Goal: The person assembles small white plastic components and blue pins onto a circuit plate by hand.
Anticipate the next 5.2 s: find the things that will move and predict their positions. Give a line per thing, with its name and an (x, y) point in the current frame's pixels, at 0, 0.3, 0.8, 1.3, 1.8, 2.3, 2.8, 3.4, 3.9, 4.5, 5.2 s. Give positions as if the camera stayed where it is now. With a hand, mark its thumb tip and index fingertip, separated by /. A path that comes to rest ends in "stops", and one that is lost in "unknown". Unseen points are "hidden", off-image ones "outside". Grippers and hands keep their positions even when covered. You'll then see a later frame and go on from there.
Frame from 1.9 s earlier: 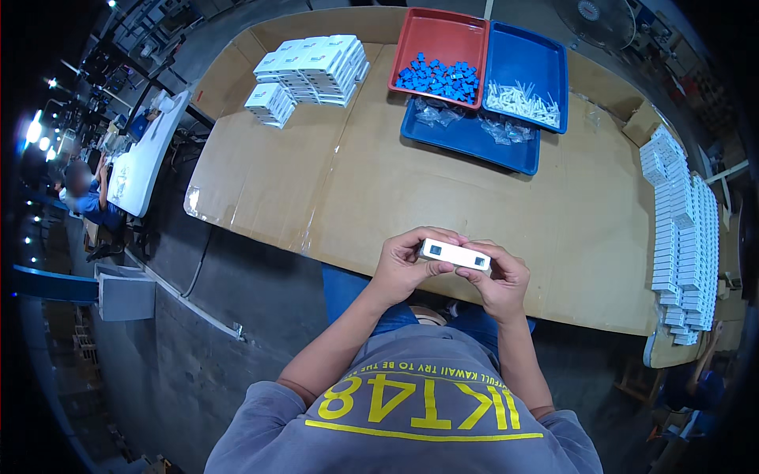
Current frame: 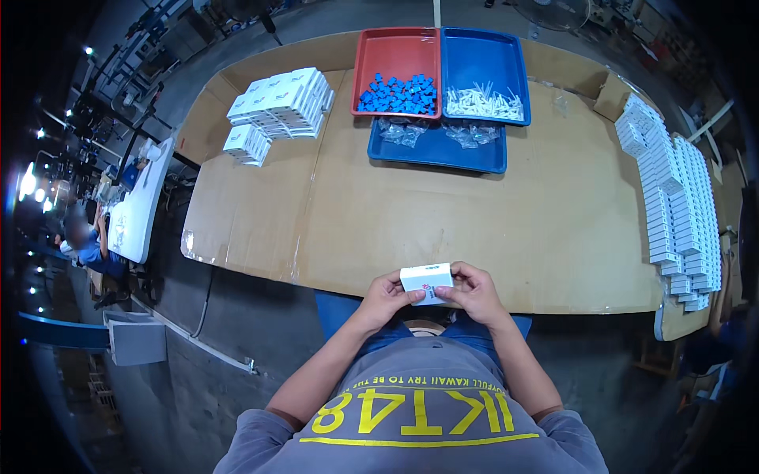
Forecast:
white plastic box with ports: (427, 282) (427, 289) (442, 252) (429, 231) (456, 255) (518, 306) (654, 240) (675, 189) stops
left hand: (420, 292)/(423, 278) (411, 272)/(435, 270) (426, 258)/(427, 246) (427, 240)/(420, 227) (373, 286)/(384, 315) (429, 301)/(420, 319) (460, 273)/(457, 280) (464, 276)/(460, 270) (465, 277)/(461, 272) (474, 270)/(469, 265) (278, 225)/(274, 220)
right hand: (437, 288)/(439, 278) (449, 288)/(434, 269) (450, 262)/(451, 245) (451, 237)/(462, 206) (457, 263)/(452, 216) (524, 302)/(517, 278) (640, 233)/(660, 238) (659, 181)/(680, 194) (653, 184)/(665, 191) (506, 294)/(506, 288) (388, 173)/(382, 156)

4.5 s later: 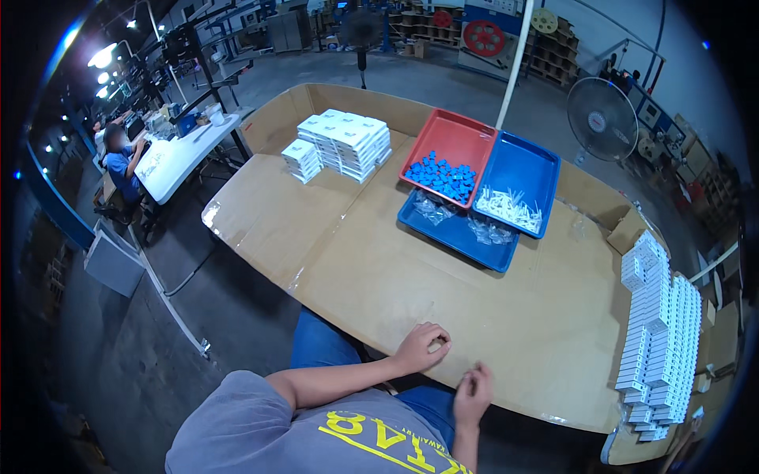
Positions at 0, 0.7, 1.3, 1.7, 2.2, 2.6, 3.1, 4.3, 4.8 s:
white plastic box with ports: (353, 118) (353, 118) (353, 118) (355, 117) (336, 93) (431, 295) (446, 336) (429, 321) (418, 313)
left hand: (449, 346)/(446, 341) (301, 238)/(300, 233) (297, 238)/(292, 225) (293, 235)/(287, 222) (296, 236)/(291, 225) (295, 233)/(292, 223) (444, 309)/(463, 332) (425, 308)/(441, 323) (414, 302)/(430, 313)
right hand: (468, 378)/(471, 373) (412, 237)/(413, 221) (363, 113)/(368, 110) (342, 115)/(355, 118) (356, 98)/(366, 91) (449, 295)/(441, 288) (468, 314)/(466, 305) (417, 338)/(439, 306) (407, 330)/(425, 298)

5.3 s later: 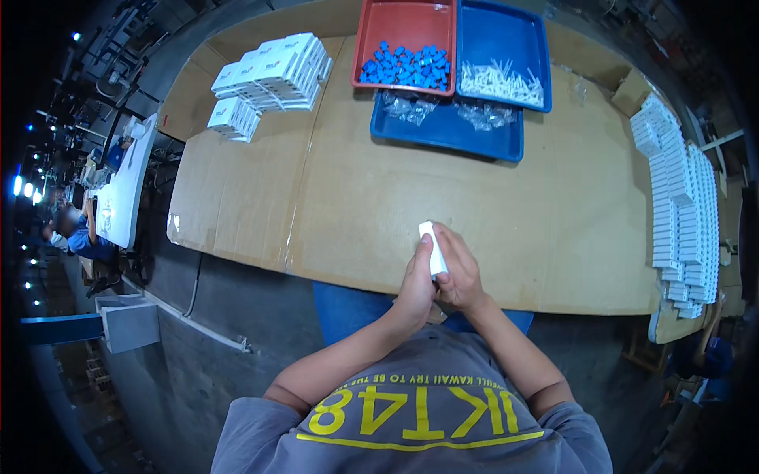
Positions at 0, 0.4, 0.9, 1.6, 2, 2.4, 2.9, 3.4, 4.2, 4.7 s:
white plastic box with ports: (433, 249) (438, 247) (434, 243) (414, 225) (415, 228) (417, 233) (418, 231) (417, 239) (420, 246) (423, 232)
left hand: (422, 238)/(444, 244) (428, 236)/(446, 236) (423, 232)/(444, 234) (412, 230)/(395, 197) (412, 238)/(402, 196) (411, 255)/(405, 207) (422, 251)/(394, 202) (421, 256)/(405, 205) (410, 261)/(420, 215) (425, 256)/(410, 194)
right hand: (437, 276)/(436, 229) (438, 272)/(436, 230) (439, 266)/(434, 223) (419, 251)/(417, 221) (415, 259)/(420, 221) (423, 267)/(419, 230) (437, 230)/(414, 226) (418, 249)/(420, 221) (430, 255)/(424, 230) (444, 242)/(435, 220)

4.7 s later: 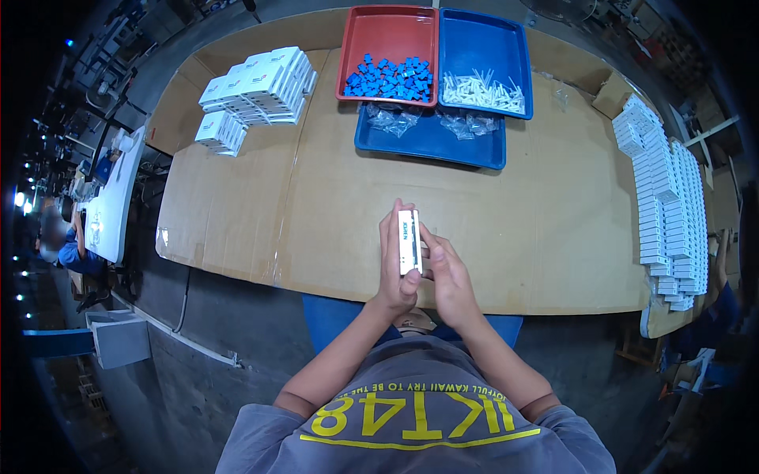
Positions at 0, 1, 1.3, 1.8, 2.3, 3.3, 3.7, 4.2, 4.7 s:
white plastic box with ports: (409, 242) (427, 263) (434, 244) (414, 248) (412, 247) (401, 255) (415, 257) (403, 248) (412, 260)
left hand: (412, 265)/(395, 204) (404, 231)/(440, 233) (409, 234)/(434, 228) (400, 235)/(414, 230) (401, 236)/(421, 241) (397, 248)/(403, 224) (425, 290)/(406, 225) (394, 256)/(392, 215) (406, 283)/(400, 221)
right hand: (430, 250)/(421, 229) (415, 296)/(424, 235) (428, 280)/(432, 221) (422, 279)/(422, 245) (426, 269)/(424, 243) (421, 277)/(420, 249) (424, 256)/(418, 248) (405, 273)/(411, 242) (425, 284)/(423, 251)

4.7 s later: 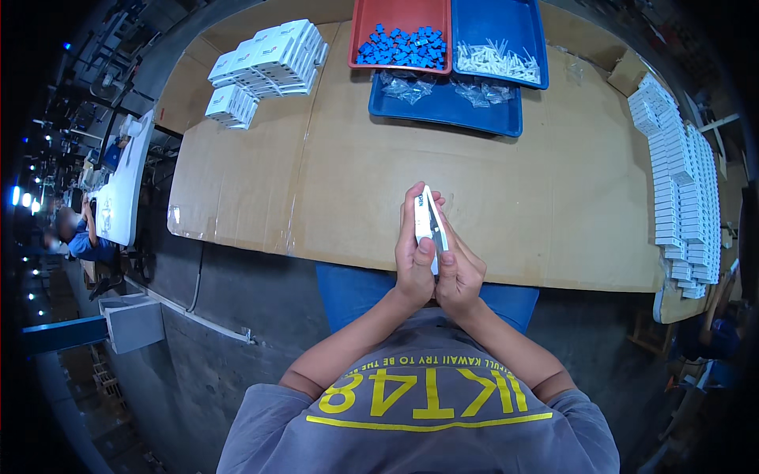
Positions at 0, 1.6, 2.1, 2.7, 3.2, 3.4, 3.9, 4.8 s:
white plastic box with ports: (429, 222) (409, 226) (418, 204) (445, 225) (448, 208) (441, 199) (414, 200) (415, 204)
left hand: (424, 243)/(416, 184) (402, 245)/(403, 187) (437, 248)/(396, 171) (420, 204)/(458, 201) (418, 206)/(449, 195) (450, 220)/(427, 173) (404, 195)/(416, 184) (406, 200)/(420, 195)
right hand: (442, 247)/(440, 213) (419, 230)/(411, 198) (452, 201)/(424, 193) (429, 273)/(439, 195) (447, 254)/(447, 175) (479, 199)/(443, 171) (429, 229)/(425, 196) (435, 230)/(430, 203)

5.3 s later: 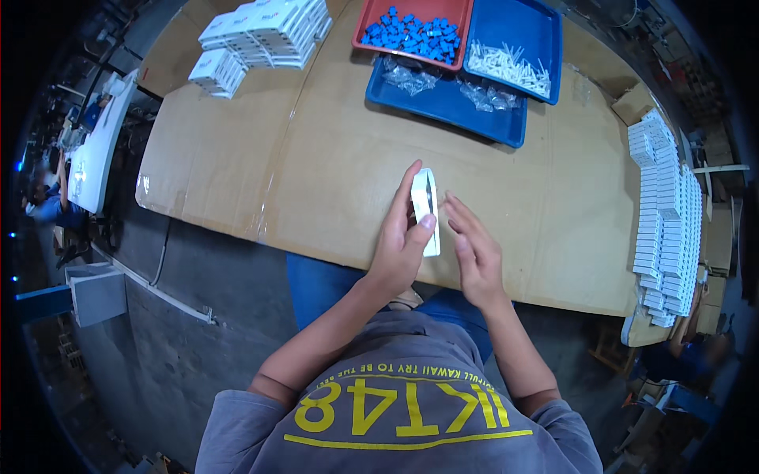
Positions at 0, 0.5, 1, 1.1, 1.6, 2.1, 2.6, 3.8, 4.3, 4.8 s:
white plastic box with ports: (426, 207) (443, 206) (445, 190) (444, 192) (421, 214) (414, 248) (413, 258) (427, 225) (432, 193) (407, 204)
left hand: (428, 212)/(416, 168) (442, 203)/(418, 159) (441, 208)/(439, 151) (442, 213)/(443, 155) (413, 245)/(407, 157) (435, 285)/(402, 193) (405, 289)/(411, 212) (401, 185)/(443, 188) (425, 207)/(423, 173) (383, 185)/(413, 185)
right hand: (451, 240)/(443, 210) (442, 224)/(449, 189) (446, 230)/(455, 191) (450, 234)/(457, 195) (437, 262)/(441, 206) (418, 255)/(421, 215) (422, 266)/(425, 222) (403, 263)/(418, 188) (440, 222)/(437, 171) (415, 240)/(414, 198)

